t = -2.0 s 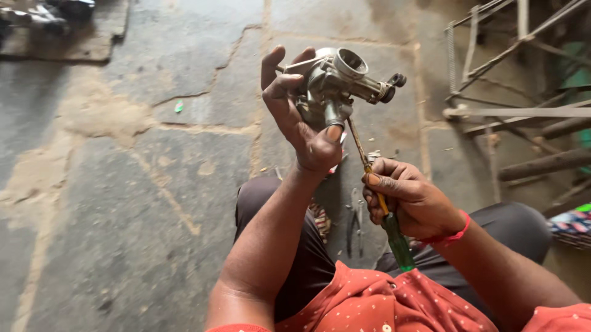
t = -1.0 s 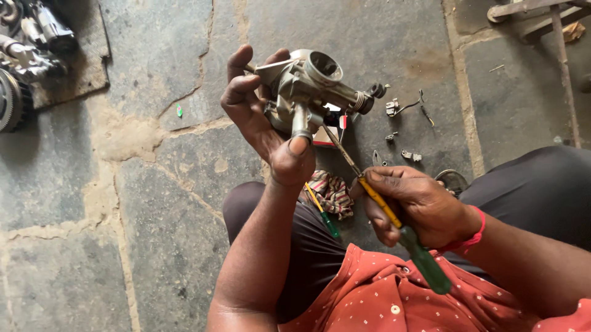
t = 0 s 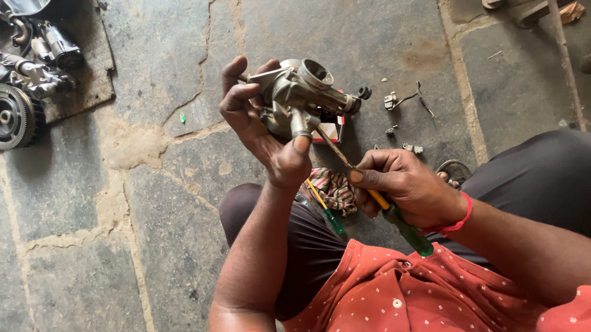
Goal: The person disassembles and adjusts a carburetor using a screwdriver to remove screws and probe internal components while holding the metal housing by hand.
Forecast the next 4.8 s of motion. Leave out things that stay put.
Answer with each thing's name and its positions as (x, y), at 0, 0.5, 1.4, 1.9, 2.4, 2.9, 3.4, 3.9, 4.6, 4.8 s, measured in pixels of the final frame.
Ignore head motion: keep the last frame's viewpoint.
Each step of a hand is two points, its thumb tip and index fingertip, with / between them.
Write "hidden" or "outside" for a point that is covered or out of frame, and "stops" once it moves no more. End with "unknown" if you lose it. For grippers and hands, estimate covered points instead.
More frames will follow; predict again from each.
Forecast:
metal carburetor: (298, 98) (310, 97) (297, 89) (219, 80) (247, 64) (324, 84) (368, 114) (375, 116) (374, 114) (368, 112)
large screwdriver with green handle and yellow shaft: (378, 197) (379, 207) (399, 186) (365, 157) (340, 163) (503, 76) (475, 115) (451, 125) (420, 133) (410, 133)
left hand: (305, 135)/(255, 87) (323, 125)/(272, 82) (259, 88)/(254, 69) (167, 83)/(196, 65) (214, 54)/(218, 51) (315, 75)/(303, 68) (363, 116)/(347, 93) (369, 118)/(355, 97) (370, 120)/(353, 97) (365, 117)/(348, 96)
right hand: (356, 173)/(359, 184) (364, 159)/(345, 182) (388, 133)/(382, 138) (371, 173)/(369, 162) (386, 184)/(379, 163) (568, 150)/outside outside (590, 146)/(568, 95) (509, 130)/(535, 85) (485, 133)/(522, 94)

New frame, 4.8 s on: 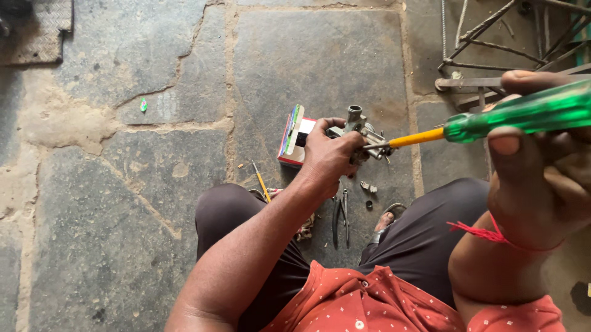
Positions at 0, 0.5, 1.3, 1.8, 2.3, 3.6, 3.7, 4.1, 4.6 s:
metal carburetor: (362, 138) (364, 144) (352, 137) stops
large screwdriver with green handle and yellow shaft: (432, 135) (444, 140) (429, 131) (436, 133) (431, 132) (440, 122) (441, 123) (445, 125) (440, 116)
right hand: (494, 134)/(515, 114) (522, 135)/(544, 104) (517, 135)/(538, 110) (541, 126)/(565, 100) (532, 130)/(542, 105) (553, 120)/(506, 98) (556, 119)/(506, 97) (569, 117)/(507, 89) (539, 92)/(518, 70)

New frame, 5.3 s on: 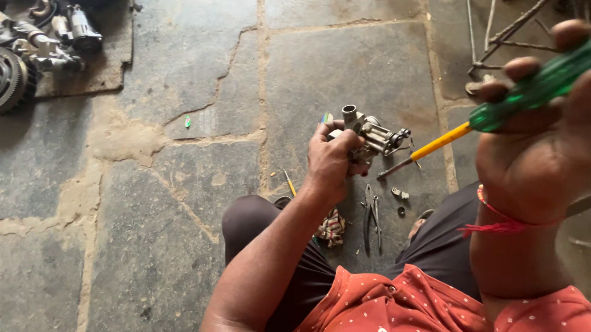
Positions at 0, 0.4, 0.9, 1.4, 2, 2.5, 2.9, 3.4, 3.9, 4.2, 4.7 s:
metal carburetor: (366, 138) (369, 145) (367, 144) (368, 144) (371, 145) (371, 147) (368, 146) (367, 145) (361, 140) (358, 137) (352, 134)
large screwdriver with green handle and yellow shaft: (459, 132) (481, 120) (467, 119) (460, 127) (462, 135) (456, 138) (448, 130) (439, 123) (418, 110) (424, 98) (406, 109)
left hand: (358, 139)/(350, 126) (363, 144)/(357, 133) (369, 146)/(359, 135) (369, 146)/(356, 134) (371, 149)/(359, 136) (372, 149)/(360, 135) (366, 148)/(356, 138) (366, 146)/(354, 134) (360, 142)/(348, 131) (357, 139)/(347, 129) (352, 136)/(341, 127)
right hand: (577, 100)/(565, 74) (575, 106)/(568, 80) (557, 110)/(548, 86) (546, 114)/(536, 93) (544, 119)/(532, 101) (546, 130)/(532, 112) (542, 121)/(537, 92) (497, 99)/(502, 68) (414, 107)/(436, 82) (395, 106)/(408, 93) (389, 127)/(389, 90)

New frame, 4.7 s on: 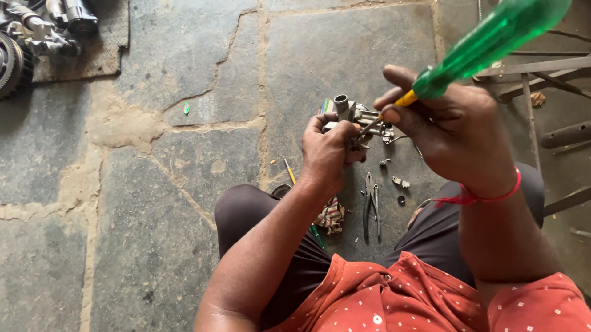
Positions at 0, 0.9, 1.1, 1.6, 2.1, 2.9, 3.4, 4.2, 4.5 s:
large screwdriver with green handle and yellow shaft: (409, 97) (428, 81) (425, 90) (435, 101) (443, 106) (436, 89) (441, 105) (442, 97) (468, 138)
left hand: (353, 126)/(341, 116) (348, 124)/(337, 114) (347, 123)/(336, 113) (355, 125)/(341, 113) (357, 125)/(342, 114) (349, 126)/(337, 114) (347, 125)/(334, 113) (346, 125)/(335, 114) (342, 123)/(331, 113)
right hand: (390, 116)/(391, 76) (383, 106)/(395, 78) (390, 114)/(399, 65) (394, 121)/(402, 75) (389, 122)/(407, 94) (381, 117)/(396, 62) (380, 122)/(406, 78) (383, 121)/(392, 89) (412, 150)/(409, 139)

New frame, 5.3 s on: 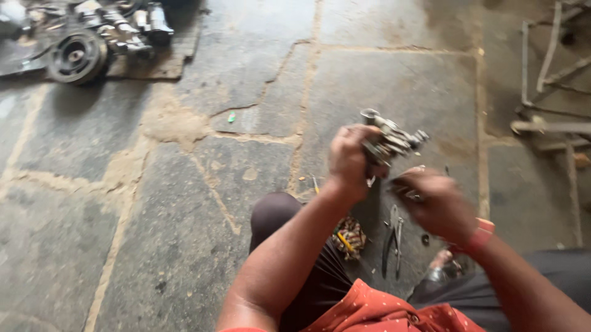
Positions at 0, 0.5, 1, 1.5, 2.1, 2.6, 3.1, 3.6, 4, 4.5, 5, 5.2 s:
metal carburetor: (385, 141) (401, 167) (419, 172) (420, 176) (418, 182) (416, 180) (421, 172) (421, 175) (421, 171) (419, 172) (416, 174) (412, 176)
left hand: (366, 127)/(369, 128) (393, 155)/(394, 156) (416, 165)/(407, 161) (420, 171)/(409, 165) (416, 174)/(408, 167) (413, 170)/(403, 166) (419, 168)/(409, 162) (421, 169)/(411, 163) (420, 167)/(408, 161) (417, 167)/(407, 163) (414, 168)/(406, 163) (410, 165)/(402, 161)
right hand: (398, 195)/(397, 186) (419, 185)/(423, 171) (423, 192)/(427, 181) (429, 197)/(428, 184) (421, 203)/(431, 189) (425, 204)/(424, 189) (425, 194)/(432, 186) (425, 197)/(433, 187) (428, 195)/(429, 184) (425, 194)/(425, 182) (426, 196)/(428, 184) (447, 192)/(445, 181)

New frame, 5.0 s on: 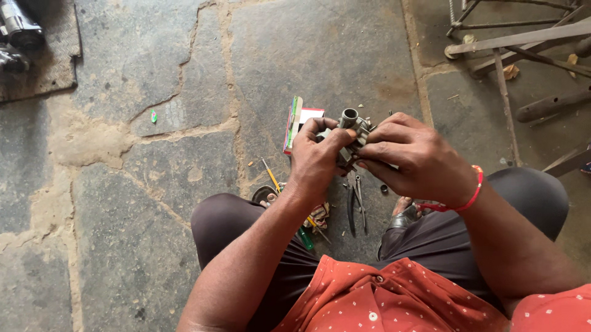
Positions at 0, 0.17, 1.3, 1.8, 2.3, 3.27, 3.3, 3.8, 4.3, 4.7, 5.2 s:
metal carburetor: (351, 140) (349, 141) (380, 131) (337, 122) (345, 128) (351, 131) (352, 131) (353, 130) (354, 156) (365, 180) (368, 175)
small brass screw: hidden (370, 151) hidden hidden hidden hidden hidden hidden (414, 92) (375, 118) (364, 125)
left hand: (349, 132)/(341, 127) (344, 130)/(336, 125) (392, 163)/(387, 149) (319, 110)/(319, 109) (343, 117)/(333, 115) (353, 121)/(337, 118) (353, 121)/(337, 118) (354, 120)/(338, 116) (328, 112)/(347, 130) (363, 138)/(367, 126) (360, 129)/(363, 125)
right hand: (363, 166)/(363, 153) (384, 156)/(380, 144) (381, 116)/(350, 116) (363, 146)/(365, 145) (365, 148)/(358, 133) (364, 151)/(361, 136) (364, 152)/(361, 135) (369, 150)/(367, 143) (429, 95)/(422, 93) (392, 112)/(384, 116) (379, 124)/(373, 126)

